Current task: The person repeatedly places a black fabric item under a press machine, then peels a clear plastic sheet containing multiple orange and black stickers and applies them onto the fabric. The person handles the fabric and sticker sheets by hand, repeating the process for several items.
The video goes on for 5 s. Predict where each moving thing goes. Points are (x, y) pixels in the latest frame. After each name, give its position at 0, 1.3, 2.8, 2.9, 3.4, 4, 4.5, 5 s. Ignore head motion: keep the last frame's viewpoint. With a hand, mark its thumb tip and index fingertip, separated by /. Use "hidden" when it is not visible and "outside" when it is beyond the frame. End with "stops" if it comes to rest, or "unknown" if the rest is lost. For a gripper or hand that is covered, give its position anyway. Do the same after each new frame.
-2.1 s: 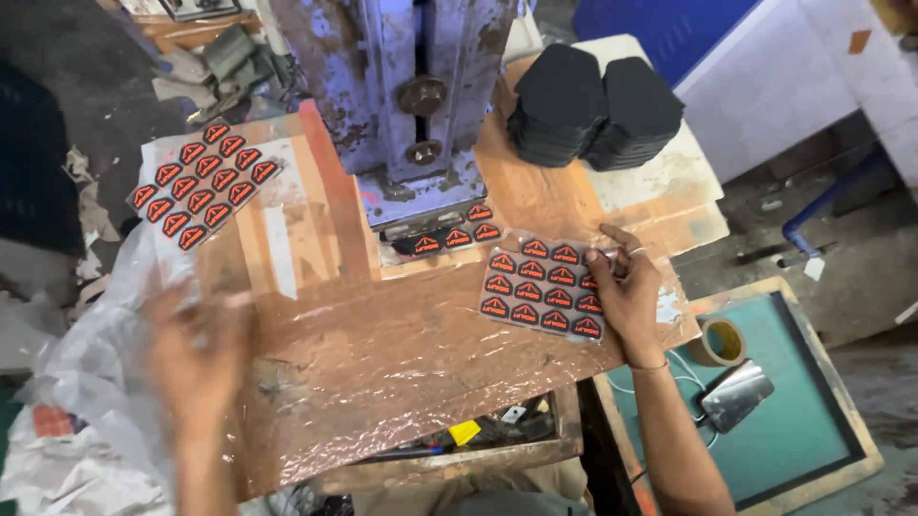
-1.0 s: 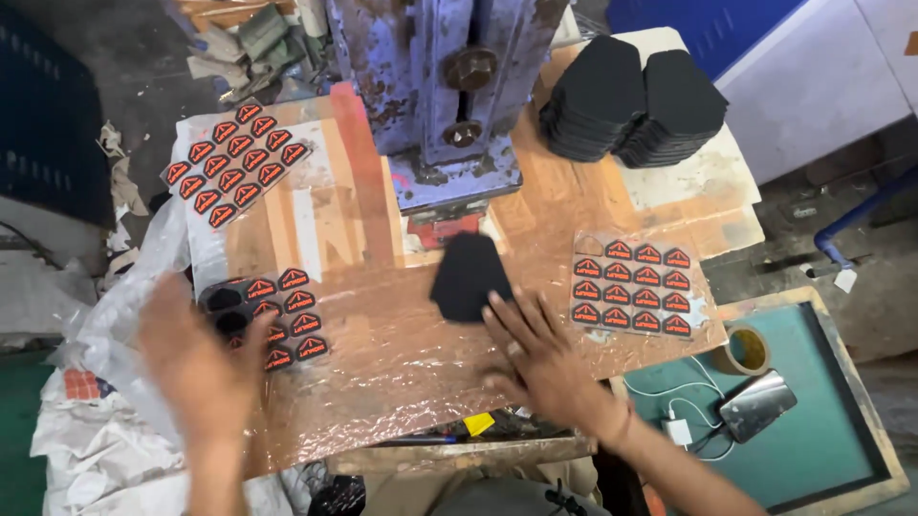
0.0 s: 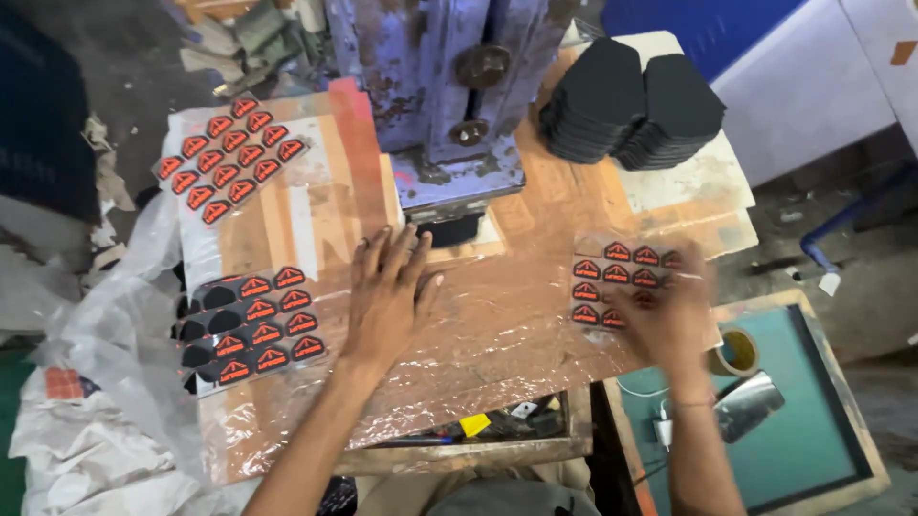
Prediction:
clear sheet of orange and black stickers: (251, 328) (251, 328) (442, 320) (444, 325) (587, 292) (591, 265) (627, 275) (627, 275)
clear sheet of orange and black stickers: (628, 284) (489, 223) (497, 220) (497, 220) (497, 220) (497, 220) (487, 230) (390, 316)
black fabric piece: (229, 337) (229, 337) (425, 311) (430, 322) (417, 302) hidden hidden hidden
black fabric piece: (450, 229) (451, 234) (450, 230) (450, 230) (450, 230) (450, 230) (435, 230) (320, 300)
left hand: (441, 278)/(427, 234) (448, 280)/(431, 235) (405, 288)/(396, 275) (428, 284)/(423, 302) (470, 332)/(468, 305) (335, 276)/(297, 234) (443, 234)/(425, 198) (344, 338)/(337, 327)
right hand: (602, 289)/(648, 253) (525, 213)/(533, 193) (486, 302)/(464, 284) (482, 305)/(465, 284) (607, 303)/(605, 287) (635, 265)/(649, 241) (640, 180)/(672, 134) (652, 180)/(660, 161)

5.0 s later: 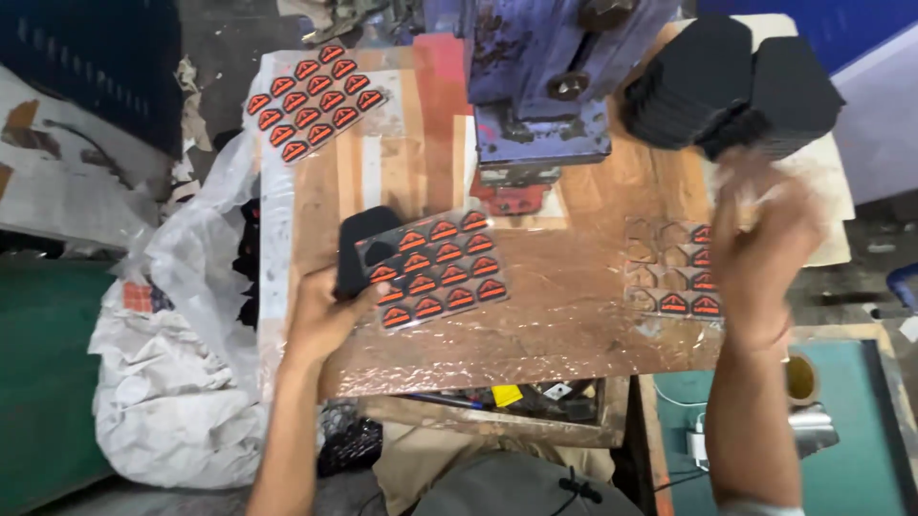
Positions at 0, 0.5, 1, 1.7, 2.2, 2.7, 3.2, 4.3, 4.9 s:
clear sheet of orange and black stickers: (677, 268) (677, 268) (677, 268) (677, 268) (680, 269) (685, 272) (638, 303) (550, 176) (555, 179)
clear sheet of orange and black stickers: (435, 269) (408, 278) (346, 262) stops
black fabric piece: (369, 247) (339, 244) (289, 236) stops
black fabric piece: hidden (772, 70) (519, 227) (503, 189) (502, 193) stops
left hand: (386, 287)/(381, 276) (348, 277)/(348, 275) (395, 245)/(346, 191) (492, 249)/(481, 193) (490, 251)/(478, 198) (492, 251)/(480, 199) (488, 256)/(478, 203) (498, 252)/(475, 193) (479, 256)/(458, 197)
right hand: (727, 168)/(741, 149) (704, 104)/(714, 86) (530, 324)/(545, 260) (516, 248)/(526, 196) (731, 291)/(752, 306) (731, 284)/(750, 291) (700, 290)/(704, 287) (577, 169)/(573, 139) (583, 184)/(585, 152)

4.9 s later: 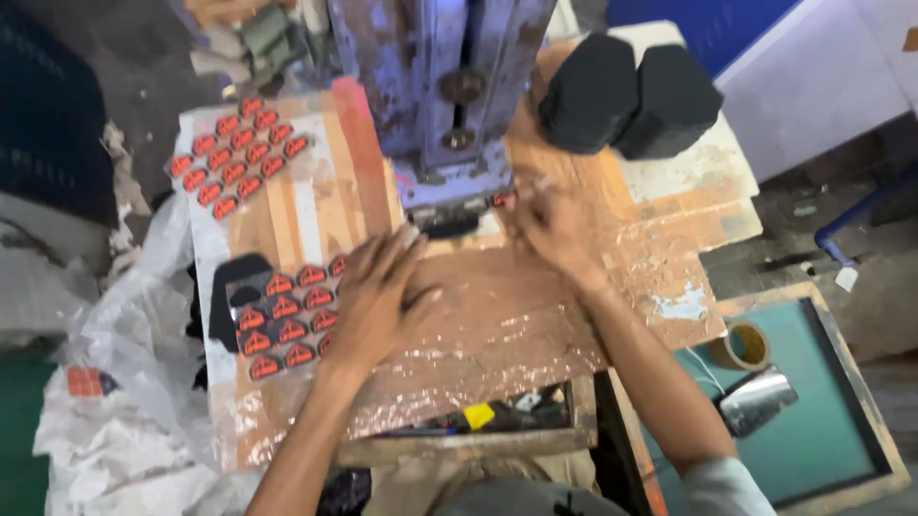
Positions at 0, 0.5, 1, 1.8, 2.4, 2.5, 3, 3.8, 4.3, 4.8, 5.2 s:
clear sheet of orange and black stickers: (491, 201) (490, 200) (490, 200) (490, 200) (491, 206) (495, 203) (303, 296) (254, 303) stops
clear sheet of orange and black stickers: (294, 318) (277, 372) (450, 312) (577, 257) (623, 273) (621, 267) (621, 267) (621, 267) (621, 267) (621, 267) (639, 267)
black fabric piece: (241, 298) (197, 369) (417, 321) (241, 306) hidden hidden hidden hidden hidden hidden hidden
black fabric piece: (450, 225) (450, 225) (450, 225) (450, 225) (451, 230) (451, 225) (287, 319) (236, 327) stops
black fabric piece: hidden hidden hidden hidden hidden hidden (676, 76) (445, 224) stops
left hand: (431, 286)/(401, 232) (236, 402)/(208, 391) (402, 274)/(397, 256) (294, 327)/(291, 301) (440, 225)/(383, 160) (448, 226)/(414, 167) (302, 354)/(229, 278) (431, 269)/(416, 228) (441, 272)/(426, 228) stops
right hand: (519, 201)/(516, 170) (501, 333)/(502, 275) (489, 289)/(471, 272) (611, 250)/(625, 228) (654, 246)/(688, 218) (658, 213)/(694, 178) (626, 118)/(628, 113) (470, 275)/(470, 221) (462, 273)/(469, 225) (551, 285)/(582, 250) (692, 280)/(704, 268)

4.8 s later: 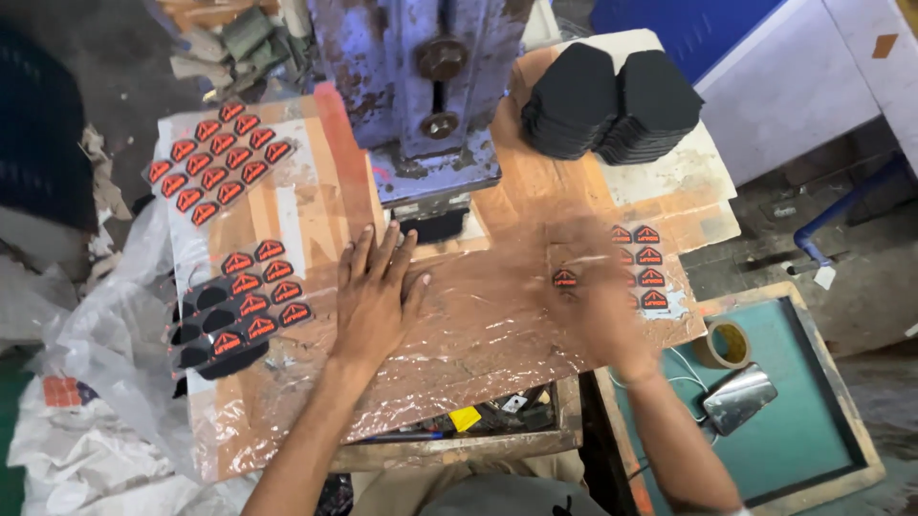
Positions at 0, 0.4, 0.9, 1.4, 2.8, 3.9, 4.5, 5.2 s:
clear sheet of orange and black stickers: (241, 304) (241, 304) (241, 304) (241, 304) (241, 304) (421, 331) (550, 249) (589, 257)
clear sheet of orange and black stickers: (608, 268) (628, 270) (593, 294) (474, 208) (472, 206) (474, 201) (474, 201) (464, 212)
black fabric piece: (219, 330) (219, 330) (219, 330) (219, 330) (219, 330) (408, 318) (291, 300) hidden
left hand: (425, 277)/(409, 233) (429, 279)/(411, 235) (428, 280)/(412, 236) (422, 276)/(409, 234) (409, 289)/(383, 239) (399, 275)/(409, 295) (344, 328)/(346, 306) (425, 227)/(376, 159)
right hand: (540, 288)/(571, 252) (680, 282)/(691, 271) (644, 285)/(651, 277) (522, 202)/(519, 185) (526, 223)/(524, 190) (467, 340)/(447, 328) (587, 263)/(589, 241) (626, 256)/(644, 228)

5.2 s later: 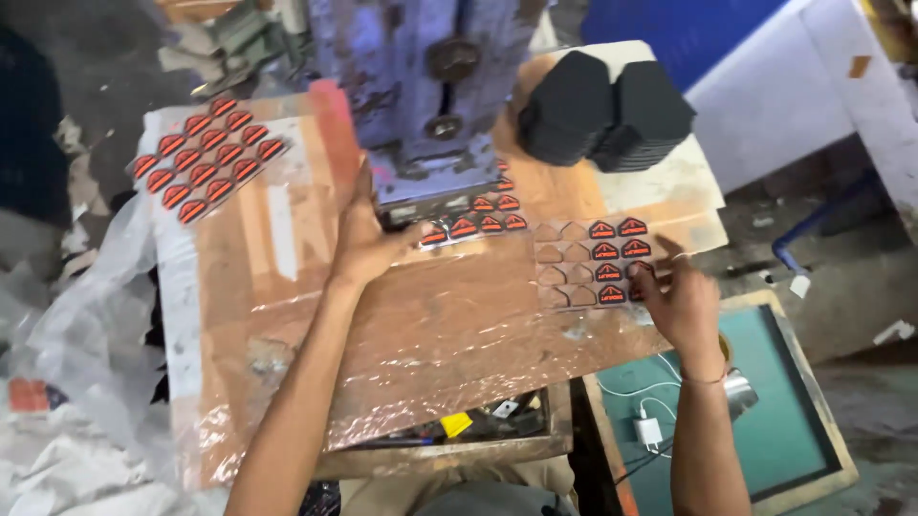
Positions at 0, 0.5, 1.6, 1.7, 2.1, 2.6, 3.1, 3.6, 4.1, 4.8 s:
clear sheet of orange and black stickers: (592, 262) (602, 258) (602, 258) (602, 258) (602, 258) (620, 278) (430, 247) stops
clear sheet of orange and black stickers: (470, 211) (370, 270) (271, 305) (271, 305) (271, 305) (271, 305) (271, 305) (271, 305) (271, 305) (246, 360)
black fabric piece: (423, 224) (305, 281) (207, 312) (207, 312) (207, 312) (207, 312) (207, 312) (207, 312) (207, 312) (161, 388)
black fabric piece: hidden (668, 79) (439, 224) stops
left hand: (431, 223)/(384, 152) (331, 314)/(301, 256) (431, 271)/(410, 222) (429, 271)/(409, 222) (428, 271)/(413, 228) (429, 279)/(415, 234) (423, 277)/(410, 230) (413, 274)/(412, 227) (415, 273)/(413, 227) (207, 411)/(166, 412)
right hand: (629, 263)/(647, 236) (603, 128)/(609, 114) (459, 267)/(463, 221) (458, 268)/(462, 224) (541, 266)/(558, 237) (680, 299)/(684, 287) (486, 251)/(483, 219) (486, 253)/(486, 208) (487, 253)/(485, 209) (489, 351)/(491, 289)

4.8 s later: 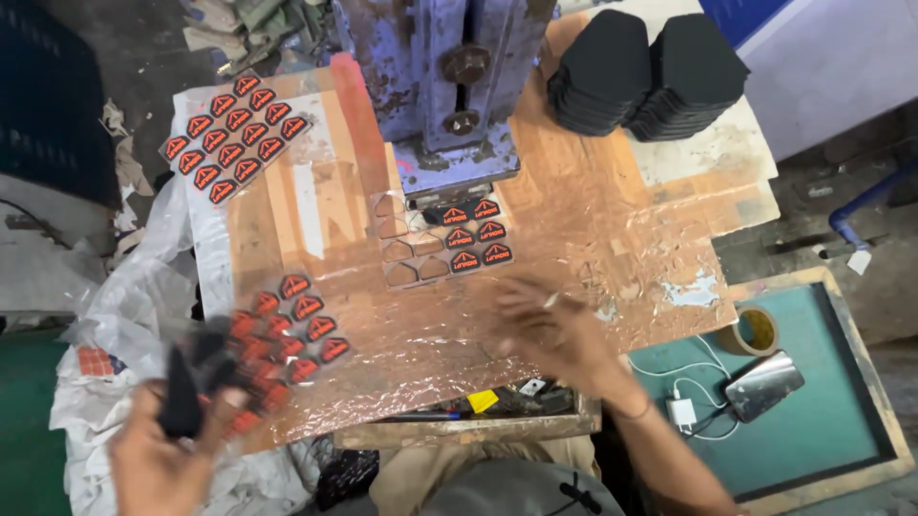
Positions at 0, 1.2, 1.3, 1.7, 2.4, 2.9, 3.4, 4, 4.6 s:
clear sheet of orange and black stickers: (442, 235) (442, 235) (442, 235) (452, 235) (373, 310) (286, 331) stops
clear sheet of orange and black stickers: (273, 351) (589, 246) (586, 248) (604, 248) (638, 253) (638, 253) (638, 253) (638, 253) (570, 238)
black fabric piece: (194, 380) (344, 291) (237, 297) hidden hidden hidden hidden hidden hidden
black fabric piece: (456, 209) (456, 209) (456, 209) (450, 202) (340, 255) (267, 268) stops
black fabric piece: hidden hidden hidden hidden (700, 46) (474, 277) (453, 210) (451, 205) (442, 205)
left hand: (237, 401)/(200, 402) (390, 327)/(397, 303) (288, 324)/(291, 297) (401, 220)/(351, 159) (362, 299)/(337, 248) (295, 315)/(191, 258) (440, 250)/(428, 204) (439, 257)/(426, 212) (438, 261)/(428, 217)
right hand: (508, 342)/(508, 279) (618, 251)/(628, 228) (621, 248)/(635, 223) (649, 242)/(668, 215) (626, 110)/(634, 88) (505, 366)/(506, 304) (476, 258)/(478, 205) (521, 262)/(535, 212) (621, 262)/(626, 241)

